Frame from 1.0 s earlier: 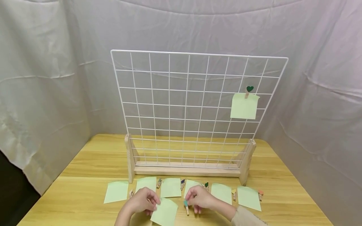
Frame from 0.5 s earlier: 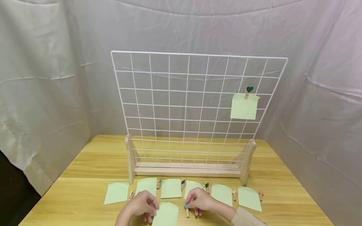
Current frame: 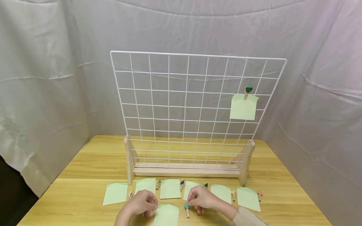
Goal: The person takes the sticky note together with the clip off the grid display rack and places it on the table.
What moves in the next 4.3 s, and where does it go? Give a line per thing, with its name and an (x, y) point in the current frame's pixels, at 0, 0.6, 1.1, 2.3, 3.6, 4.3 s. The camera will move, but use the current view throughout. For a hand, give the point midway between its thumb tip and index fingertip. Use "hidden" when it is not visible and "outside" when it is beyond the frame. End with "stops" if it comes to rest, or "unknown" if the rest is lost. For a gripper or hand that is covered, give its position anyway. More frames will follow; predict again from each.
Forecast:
left hand: (158, 206) (167, 192) (174, 182) (194, 154) (222, 123) (232, 114)
right hand: (189, 203) (195, 185) (202, 173) (229, 136) (250, 99) (252, 90)

